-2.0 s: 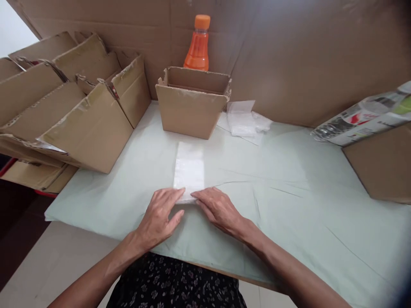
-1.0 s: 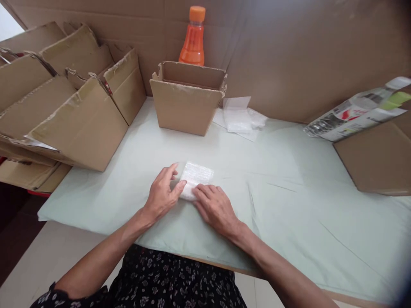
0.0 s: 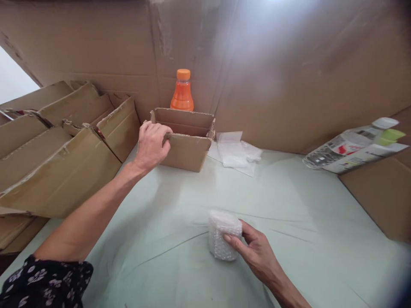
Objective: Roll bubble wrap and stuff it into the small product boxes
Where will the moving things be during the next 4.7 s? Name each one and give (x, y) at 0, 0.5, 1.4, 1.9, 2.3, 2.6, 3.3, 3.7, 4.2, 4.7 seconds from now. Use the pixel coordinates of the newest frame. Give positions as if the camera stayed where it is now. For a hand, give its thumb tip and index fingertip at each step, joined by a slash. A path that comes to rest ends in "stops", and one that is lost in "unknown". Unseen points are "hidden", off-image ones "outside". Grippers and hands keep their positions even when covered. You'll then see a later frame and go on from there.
bubble wrap strip: (224, 234) (207, 222) (172, 194) (211, 188) (161, 153) (151, 138) hidden hidden hidden hidden
cardboard box with red snack packets: (183, 141) (175, 187) (169, 187) (207, 186) (143, 162) (136, 142) (126, 134) stops
cardboard box with white carton: (382, 188) (382, 188) (382, 188) (382, 188) (382, 188) (382, 188) (382, 188) outside outside (346, 290)
left hand: (165, 142)/(172, 135) (147, 208)/(159, 208) (122, 215)/(113, 197) (171, 221)/(161, 191) (142, 217)/(125, 191) (151, 197)/(140, 175) (153, 196)/(155, 186) (166, 212)/(166, 200) (171, 213)/(170, 202) (241, 278)/(242, 239)

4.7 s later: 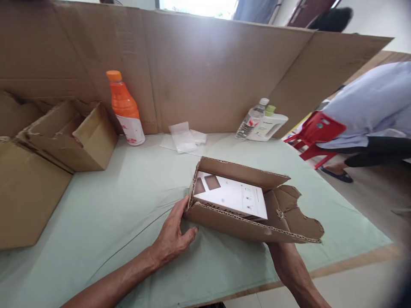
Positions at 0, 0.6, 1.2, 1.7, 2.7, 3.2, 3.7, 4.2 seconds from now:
cardboard box with white carton: (247, 204) (125, 142) (127, 140) stops
bubble wrap strip: (182, 138) (182, 138) (181, 137) (175, 196) (169, 202) (170, 215) (157, 224) (162, 220)
left hand: (192, 225)/(190, 199) (118, 164)/(108, 159) (117, 168)/(104, 161) (145, 220)/(142, 195) (157, 230)/(160, 209) (158, 221)/(161, 202) (151, 227)/(142, 207) (152, 218)/(145, 198)
right hand: (272, 221)/(262, 205) (166, 155)/(160, 151) (189, 150)/(187, 151) (184, 220)/(179, 221) (179, 220)/(169, 219) (175, 233)/(169, 223) (166, 228)/(162, 224) (164, 221)/(160, 217)

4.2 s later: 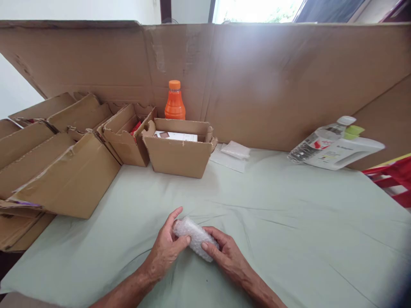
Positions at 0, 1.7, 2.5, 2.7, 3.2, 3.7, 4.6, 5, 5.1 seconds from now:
cardboard box with white carton: (179, 149) (179, 146) (179, 148) (184, 148) (116, 197) (97, 178) stops
bubble wrap strip: (196, 238) hidden (201, 140) (207, 139) (149, 165) (121, 148) (116, 147) stops
left hand: (187, 233)/(180, 208) (164, 150)/(169, 137) (154, 160)/(143, 145) (163, 162)/(157, 147) (119, 268)/(100, 246) (109, 233)/(91, 215) (114, 237)/(105, 219) (114, 236)/(111, 221) (114, 237)/(110, 222)
right hand: (202, 242)/(195, 234) (195, 143)/(200, 144) (211, 160)/(212, 151) (205, 163)/(208, 155) (164, 186)/(163, 166) (132, 199)/(134, 177) (151, 290)/(148, 262) (157, 303)/(154, 274) (174, 285)/(170, 261)

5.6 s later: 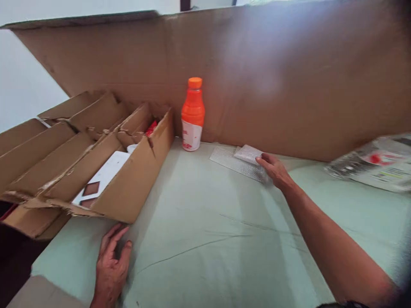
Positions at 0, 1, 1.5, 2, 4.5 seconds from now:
bubble wrap strip: (132, 149) (144, 126) (223, 148) (223, 148) hidden
left hand: (126, 241)/(126, 230) (120, 245)/(130, 239) (123, 119)/(126, 121) (159, 130)/(156, 130) unknown
right hand: (258, 156)/(259, 156) (152, 115)/(155, 118) (230, 157)/(228, 154) (226, 163)/(222, 162) (215, 135)/(218, 121)

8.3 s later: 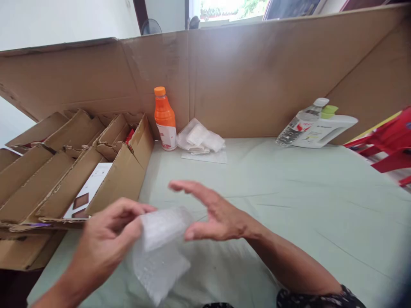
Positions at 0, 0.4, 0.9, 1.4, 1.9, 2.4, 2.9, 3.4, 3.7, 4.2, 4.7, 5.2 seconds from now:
cardboard box with white carton: (93, 188) (93, 188) (93, 188) (101, 189) (127, 217) (188, 168) (180, 160) (179, 158) (179, 159) (173, 149) stops
long bubble wrap strip: (161, 248) (201, 140) (191, 140) (196, 134) (196, 134) (196, 134) (198, 130) (241, 170) (246, 170) (246, 170) (213, 204) (201, 226)
left hand: (152, 216)/(149, 217) (177, 215)/(176, 204) (158, 227)/(152, 215) (98, 226)/(99, 224) (118, 244)/(105, 230) (170, 186)/(161, 178) (166, 181)/(159, 176) (166, 182)/(157, 173) (162, 182)/(155, 174) (161, 180)/(148, 168) (170, 207)/(170, 195) (188, 264)/(197, 257)
right hand: (183, 225)/(172, 187) (208, 142)/(206, 130) (190, 138)/(189, 133) (163, 164)/(159, 158) (177, 226)/(168, 215) (215, 183)/(209, 181) (208, 137)/(204, 130) (259, 163)/(260, 165) (227, 184)/(227, 171) (206, 170)/(206, 164) (206, 243)/(200, 235) (212, 183)/(208, 179)

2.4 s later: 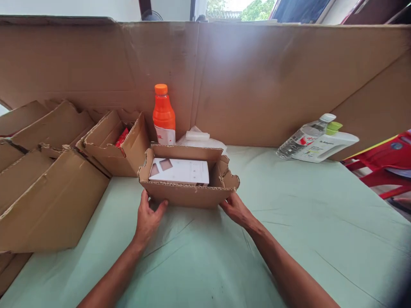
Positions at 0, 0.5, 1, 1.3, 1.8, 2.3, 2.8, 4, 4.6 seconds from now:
cardboard box with white carton: (186, 178) (177, 167) (176, 165) (176, 165) (171, 156) (170, 160) stops
long bubble wrap strip: (197, 137) (198, 135) (243, 183) (250, 185) (250, 185) (215, 227) (199, 251) (208, 234) (196, 259)
left hand: (166, 198)/(156, 188) (161, 190)/(153, 184) (160, 191)/(151, 180) (156, 191)/(149, 181) (155, 188)/(142, 174) (164, 225)/(165, 210) (181, 294)/(192, 285) (185, 250)/(186, 225) (182, 276)/(188, 251)
right hand: (216, 197)/(208, 194) (209, 143)/(206, 136) (264, 179)/(263, 180) (229, 200)/(229, 185) (205, 181)/(205, 173) (203, 270)/(196, 259) (212, 198)/(207, 192) (205, 293)/(200, 269) (215, 290)/(209, 273)

